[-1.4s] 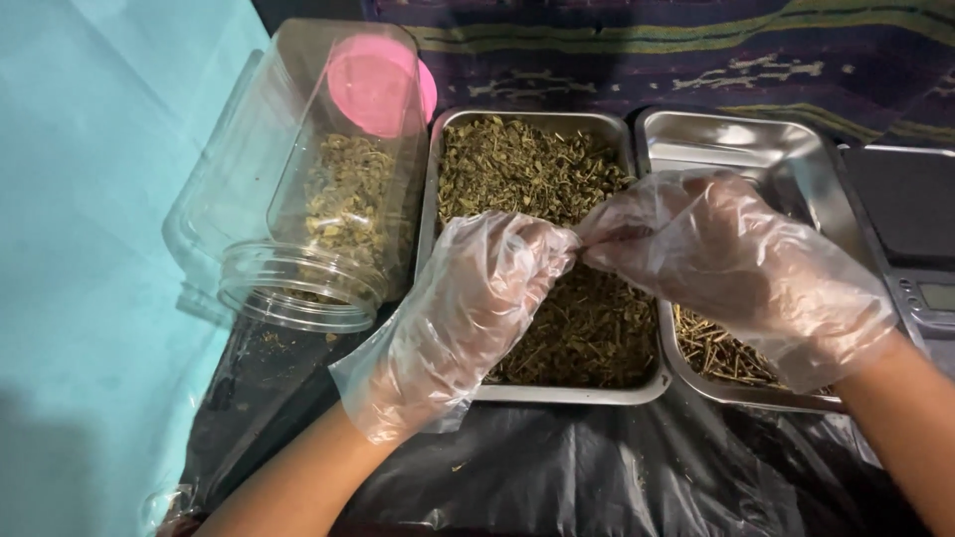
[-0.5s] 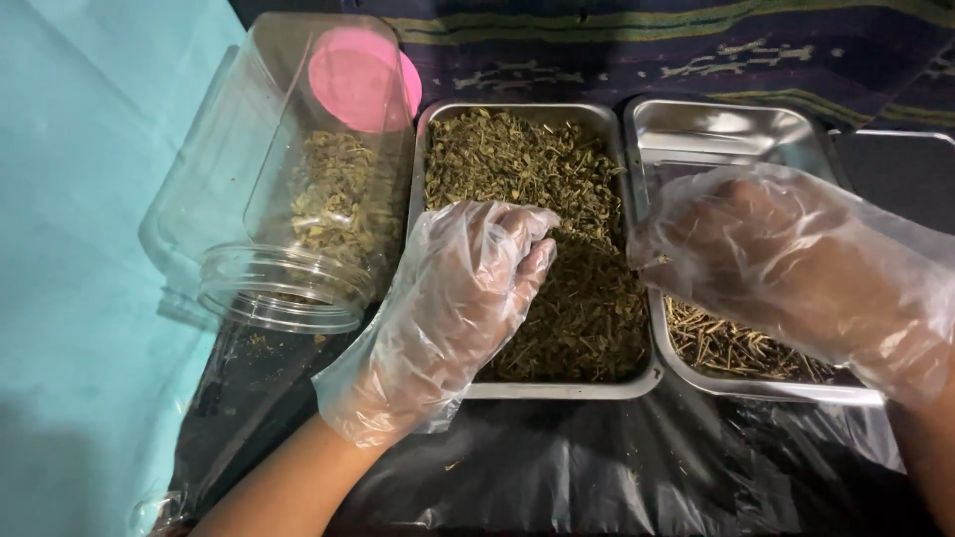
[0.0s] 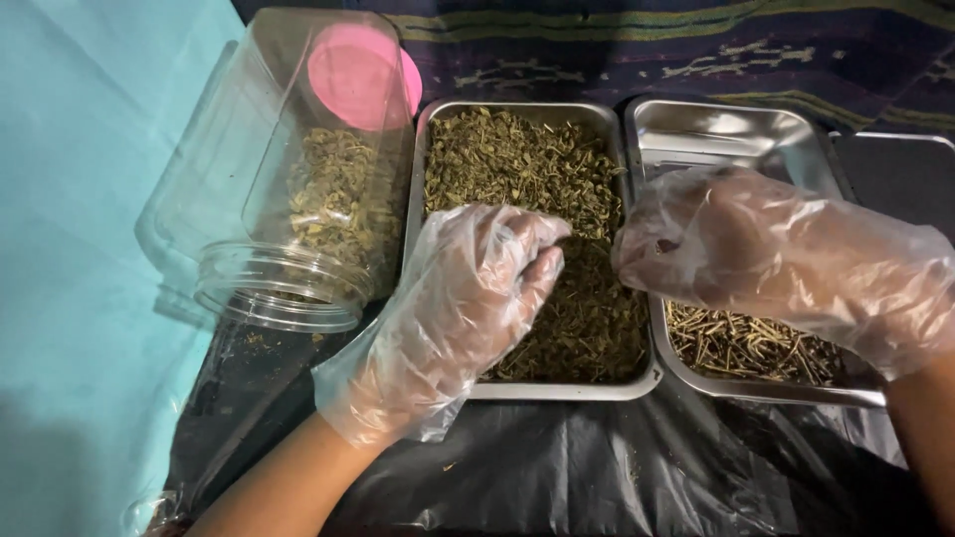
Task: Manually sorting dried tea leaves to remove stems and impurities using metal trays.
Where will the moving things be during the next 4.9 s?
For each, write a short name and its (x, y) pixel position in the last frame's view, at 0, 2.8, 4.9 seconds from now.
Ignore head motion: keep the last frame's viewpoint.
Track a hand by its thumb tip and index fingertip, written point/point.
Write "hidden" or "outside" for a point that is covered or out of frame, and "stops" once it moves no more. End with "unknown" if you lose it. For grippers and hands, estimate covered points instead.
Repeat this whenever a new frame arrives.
left hand: (549, 247)/(560, 231) (288, 282)/(297, 277) (511, 228)/(525, 213)
right hand: (774, 144)/(712, 188) (632, 221)/(615, 219) (631, 273)/(572, 342)

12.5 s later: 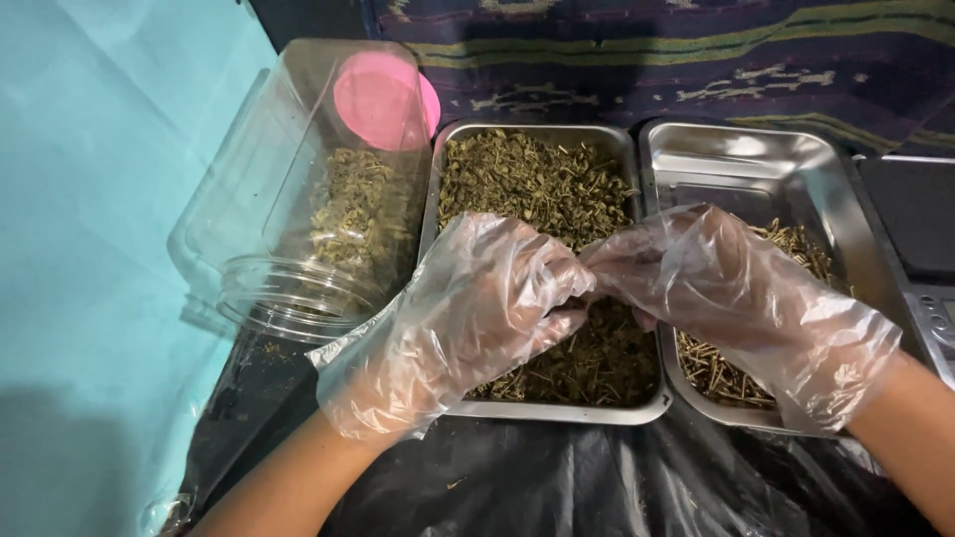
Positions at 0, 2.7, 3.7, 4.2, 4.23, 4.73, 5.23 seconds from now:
left hand: (568, 312)/(568, 272) (550, 271)/(547, 234) (559, 262)/(526, 213) (548, 259)/(531, 234) (547, 256)/(520, 231) (498, 274)/(527, 254) (524, 239)/(503, 217)
right hand: (604, 274)/(600, 287) (761, 282)/(794, 268) (658, 305)/(567, 334) (642, 346)/(625, 331) (672, 334)/(655, 321) (611, 314)/(586, 245) (582, 349)/(571, 277)

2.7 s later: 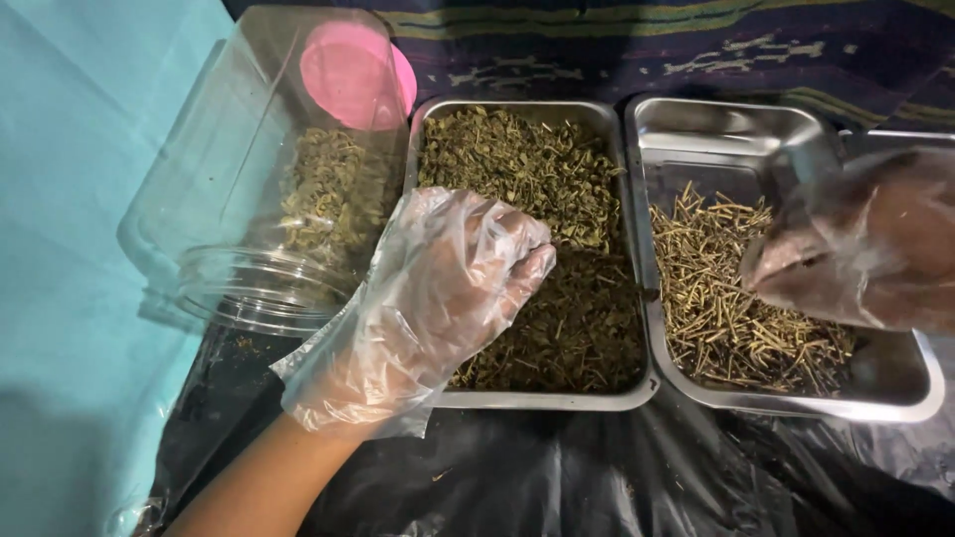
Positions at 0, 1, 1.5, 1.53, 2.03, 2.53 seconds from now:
left hand: (535, 257)/(531, 219) (544, 248)/(508, 198) (533, 246)/(514, 220) (531, 243)/(503, 217) (482, 262)/(510, 240) (507, 226)/(484, 203)
right hand: (746, 265)/(780, 250) (645, 290)/(554, 321) (629, 332)/(612, 317) (658, 319)/(642, 306) (598, 301)/(571, 230) (569, 336)/(556, 263)

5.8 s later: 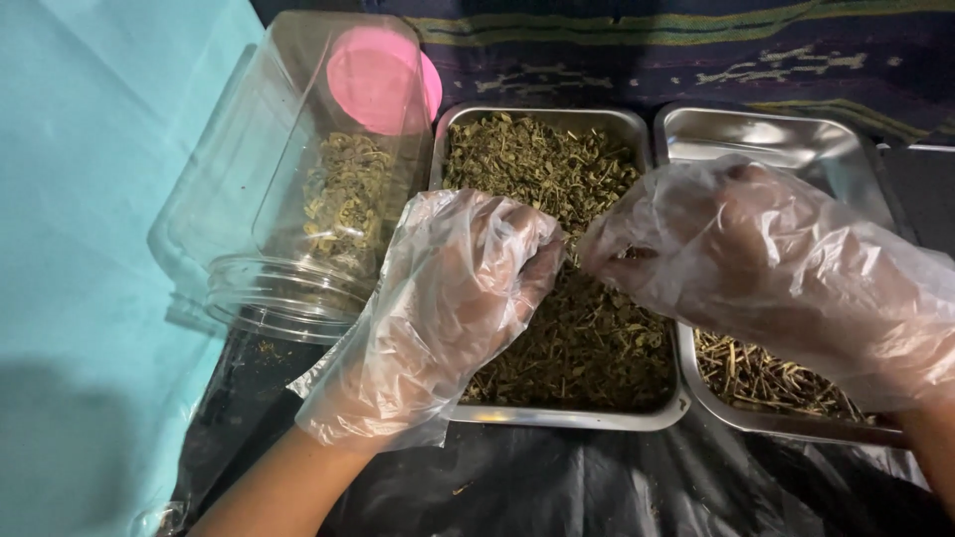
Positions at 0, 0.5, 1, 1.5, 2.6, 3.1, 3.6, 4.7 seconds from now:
left hand: (534, 233)/(537, 232) (564, 254)/(542, 240) (557, 248)/(547, 229) (548, 246)/(546, 233) (513, 274)/(538, 255) (506, 283)/(546, 249) (494, 236)/(526, 243) (584, 285)/(605, 275)
right hand: (612, 251)/(604, 248) (722, 188)/(642, 203) (653, 315)/(620, 302) (812, 278)/(794, 282) (825, 157)/(723, 240) (712, 240)/(710, 237) (814, 195)/(712, 242) (673, 321)/(783, 231)

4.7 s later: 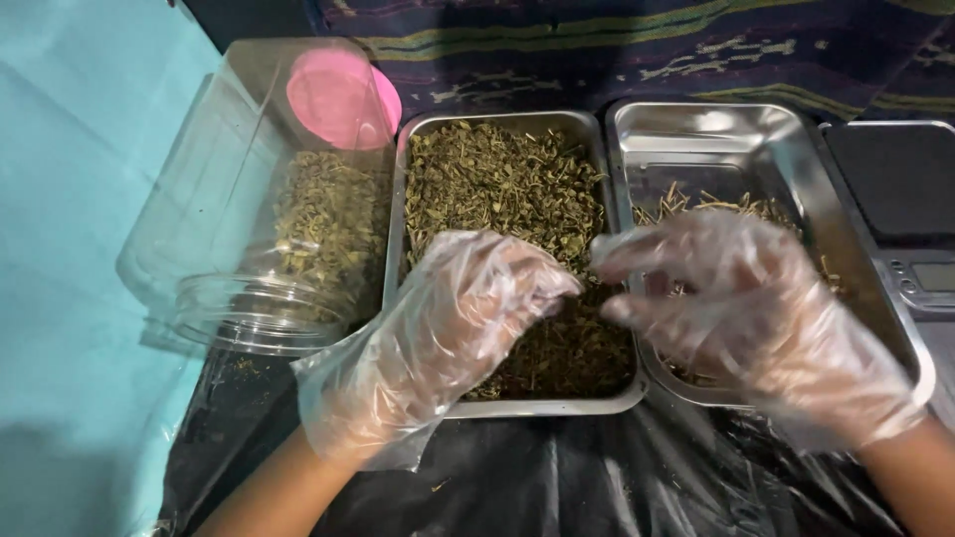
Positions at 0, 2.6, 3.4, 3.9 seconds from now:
left hand: (546, 287)/(565, 276) (486, 230)/(494, 211) (492, 233)/(500, 222) (496, 240)/(502, 213)
right hand: (631, 315)/(705, 225) (717, 210)/(583, 256) (622, 273)/(624, 272) (542, 316)/(523, 320)

